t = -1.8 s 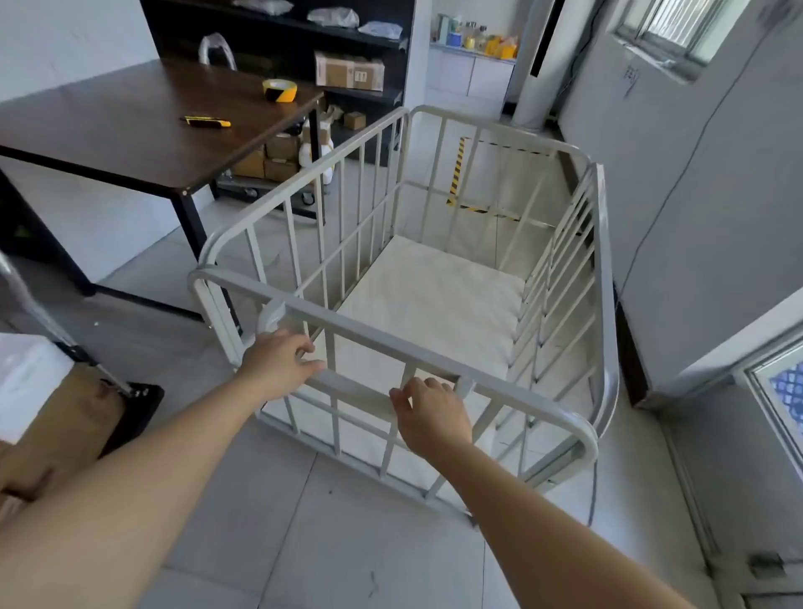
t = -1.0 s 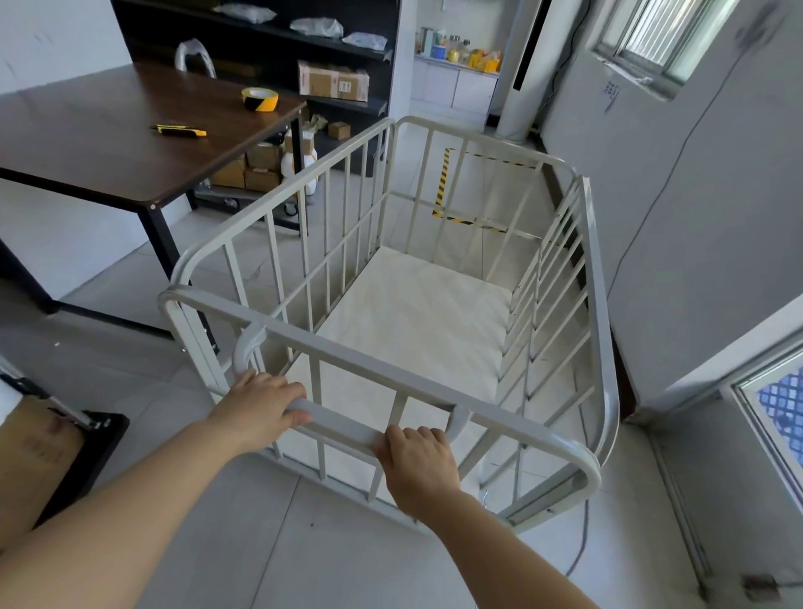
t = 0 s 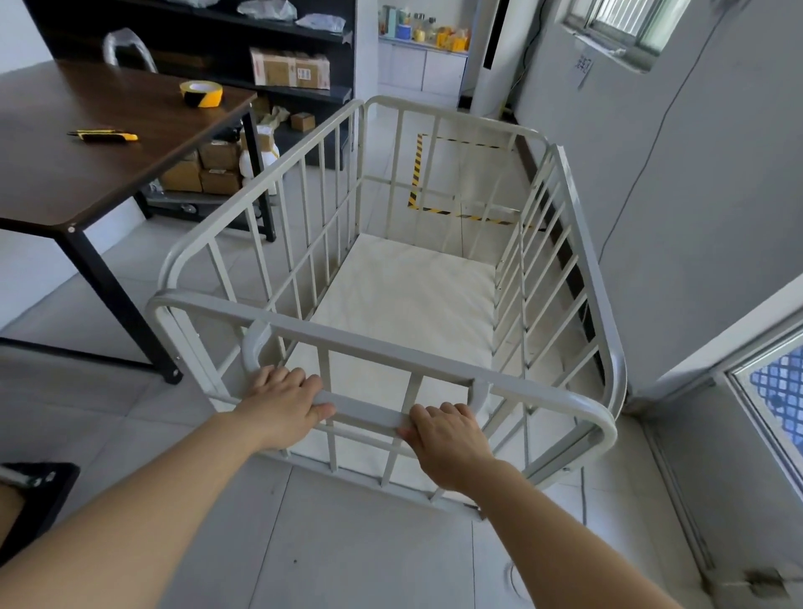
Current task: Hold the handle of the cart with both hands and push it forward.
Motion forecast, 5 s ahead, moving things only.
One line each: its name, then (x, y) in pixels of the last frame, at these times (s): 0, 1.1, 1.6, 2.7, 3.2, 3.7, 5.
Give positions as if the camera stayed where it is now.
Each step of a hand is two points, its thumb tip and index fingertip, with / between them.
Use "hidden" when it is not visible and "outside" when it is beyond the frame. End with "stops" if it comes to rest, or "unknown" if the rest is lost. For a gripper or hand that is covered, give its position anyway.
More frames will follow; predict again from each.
white metal cage cart: (394, 308) (424, 238) (421, 202) (434, 157) (436, 142) (427, 122) (431, 93)
left hand: (332, 397)/(315, 394) (392, 299)/(374, 301) (399, 259)/(383, 264) (409, 197)/(397, 203) (413, 178)/(402, 184) (407, 158)/(397, 165) (406, 124)/(399, 130)
right hand: (400, 420)/(419, 429) (443, 310)/(456, 322) (443, 269)/(456, 282) (444, 205)/(455, 218) (445, 184)/(456, 196) (434, 163)/(444, 174) (429, 114)/(436, 135)

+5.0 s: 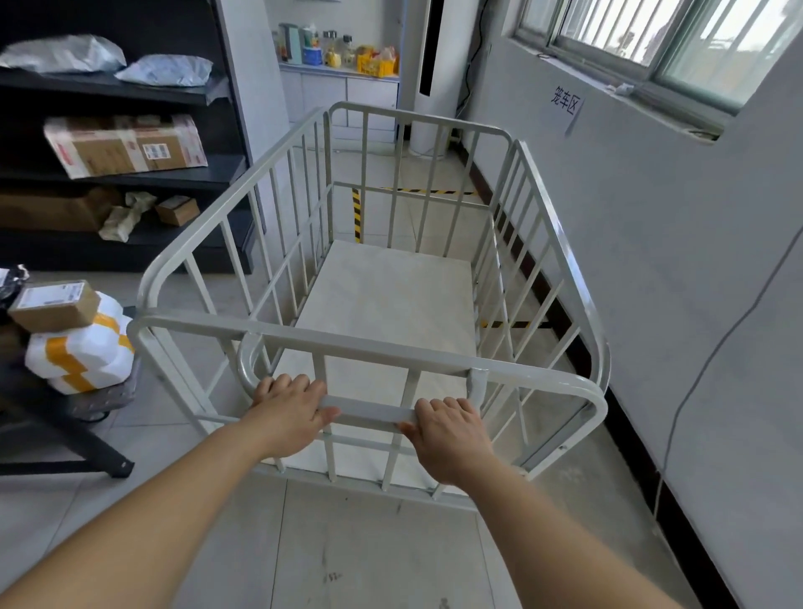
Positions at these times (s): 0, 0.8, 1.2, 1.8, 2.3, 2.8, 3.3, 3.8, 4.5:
white metal cage cart: (388, 309) (380, 240) (375, 217) (383, 187) (388, 166) (392, 145) (401, 132) (423, 129) (448, 126)
left hand: (336, 401)/(320, 398) (351, 312)/(337, 315) (354, 282)/(342, 286) (356, 240)/(345, 244) (361, 215)/(350, 220) (369, 193)/(359, 198) (382, 177)/(372, 182) (408, 167)/(398, 173) (440, 159)/(429, 167)
right hand: (398, 416)/(417, 417) (402, 311)/(414, 325) (397, 289)/(413, 299) (392, 244)/(407, 257) (396, 202)/(406, 225) (400, 178)/(410, 201) (410, 162)/(419, 183) (434, 162)/(443, 179) (466, 161)/(472, 172)

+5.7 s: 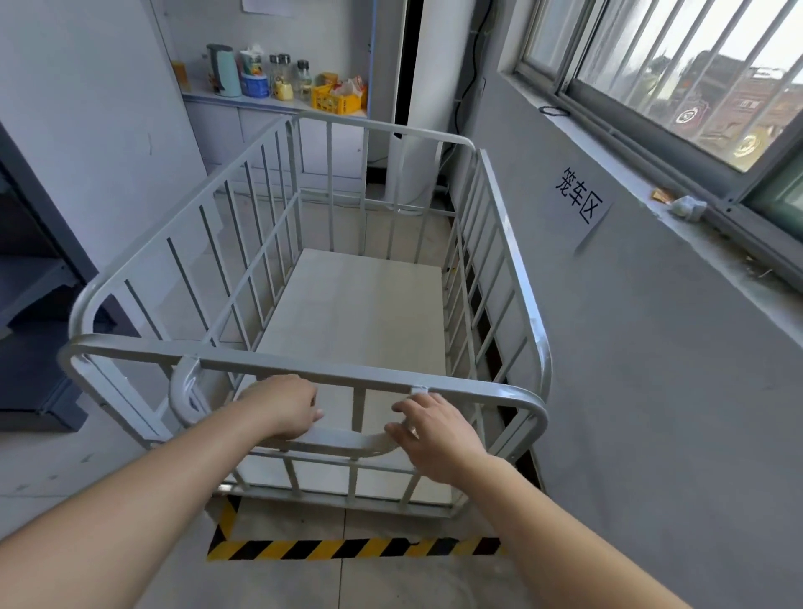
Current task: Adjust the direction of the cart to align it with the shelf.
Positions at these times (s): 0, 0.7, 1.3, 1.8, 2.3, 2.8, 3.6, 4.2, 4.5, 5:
white metal cage cart: (345, 316) (388, 308) (408, 293) (431, 306) (421, 313) (418, 317) (406, 325) (405, 317) stops
left hand: (324, 405)/(309, 404) (496, 379)/(481, 364) (513, 383)/(498, 402) (509, 394)/(481, 410) (479, 410)/(444, 416) (469, 409)/(425, 419) (458, 413)/(418, 425) (454, 401)/(415, 413) stops
right hand: (386, 420)/(391, 400) (517, 365)/(518, 367) (527, 341)/(519, 339) (518, 348)/(504, 338) (497, 359)/(483, 344) (481, 363)/(474, 356) (474, 372)/(469, 364) (471, 361)/(466, 355) stops

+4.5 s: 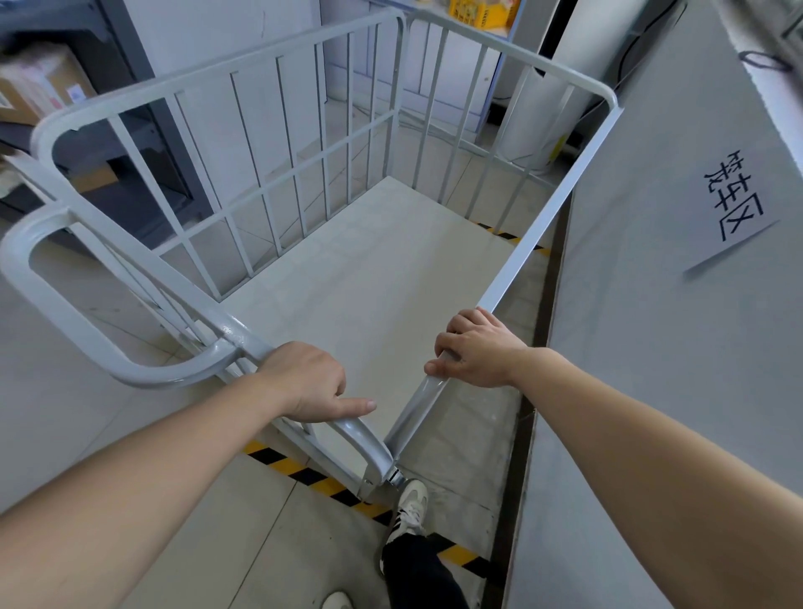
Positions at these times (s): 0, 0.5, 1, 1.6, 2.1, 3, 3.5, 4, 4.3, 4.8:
white metal cage cart: (359, 276) (357, 278) (362, 275) (363, 277) (358, 267) (259, 219) (157, 180) (148, 136) (149, 117) (128, 111)
left hand: (372, 401)/(314, 394) (371, 401)/(313, 397) (372, 405)/(314, 397) (369, 405)/(314, 396) (370, 405)/(314, 399) (124, 292)/(129, 271) outside/(15, 226) outside/(9, 154) outside/(35, 142) (32, 127)/(62, 145)
right hand: (423, 362)/(434, 352) (420, 364)/(433, 353) (420, 365)/(432, 355) (421, 366)/(433, 355) (419, 371)/(436, 357) (160, 275)/(199, 286) (26, 194)/(69, 203) (34, 151)/(54, 172) (35, 159)/(55, 181) (11, 145)/(35, 183)

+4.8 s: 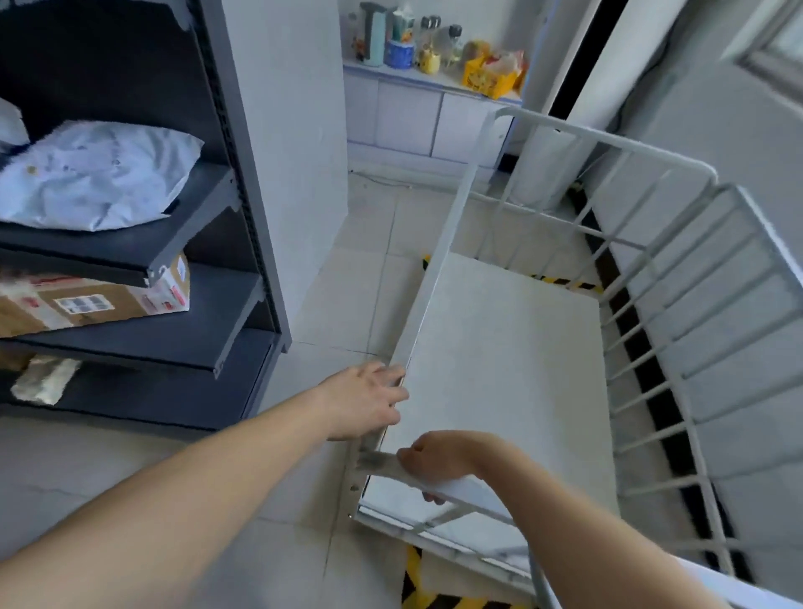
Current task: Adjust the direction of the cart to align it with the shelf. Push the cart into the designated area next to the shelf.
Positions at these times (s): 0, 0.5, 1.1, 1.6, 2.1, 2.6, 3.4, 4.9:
white metal cage cart: (533, 370) (532, 384) (545, 395) (536, 385) (529, 371) (511, 365) (505, 369) (513, 375)
left hand: (369, 402)/(392, 407) (389, 420)/(396, 412) (421, 460)/(421, 445) (431, 470)/(429, 456) (438, 459)/(427, 442) (443, 452)/(432, 440) stops
right hand: (393, 448)/(419, 481) (401, 455)/(424, 488) (435, 494)/(464, 529) (441, 509)/(467, 543) (451, 478)/(469, 546) (475, 501)/(481, 541) (478, 498)/(480, 537) (481, 497)/(484, 537)

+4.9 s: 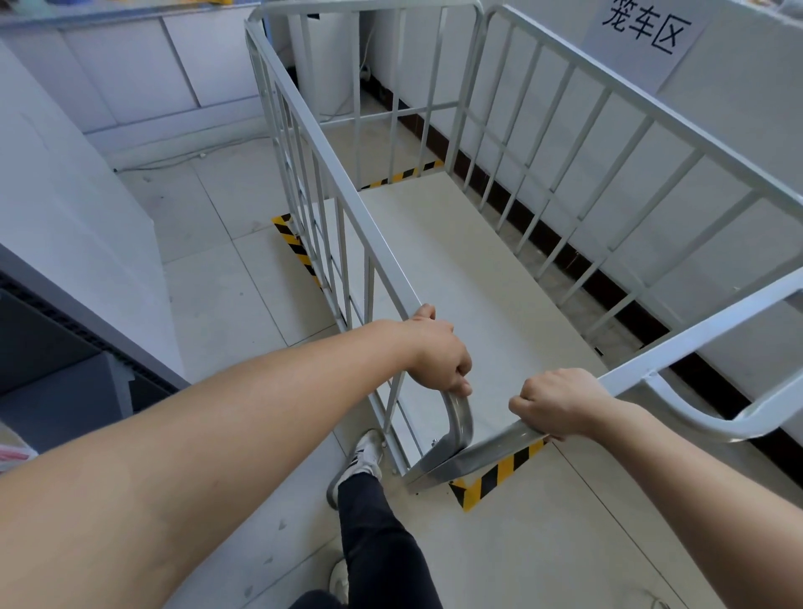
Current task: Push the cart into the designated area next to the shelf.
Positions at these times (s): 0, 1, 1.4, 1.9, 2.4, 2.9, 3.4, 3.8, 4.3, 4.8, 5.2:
white metal cage cart: (477, 270) (475, 264) (474, 262) (478, 259) (478, 261) (486, 258) (490, 254) (489, 262) (493, 256) (481, 251) (476, 248)
right hand: (516, 390)/(544, 419) (519, 390)/(551, 414) (518, 390)/(547, 418) (517, 390)/(546, 420) (520, 391)/(549, 420) (519, 390)/(549, 416) (516, 389)/(548, 408) (511, 387)/(546, 407) (512, 388)/(548, 406) (510, 387)/(549, 404) (507, 382)/(549, 398)

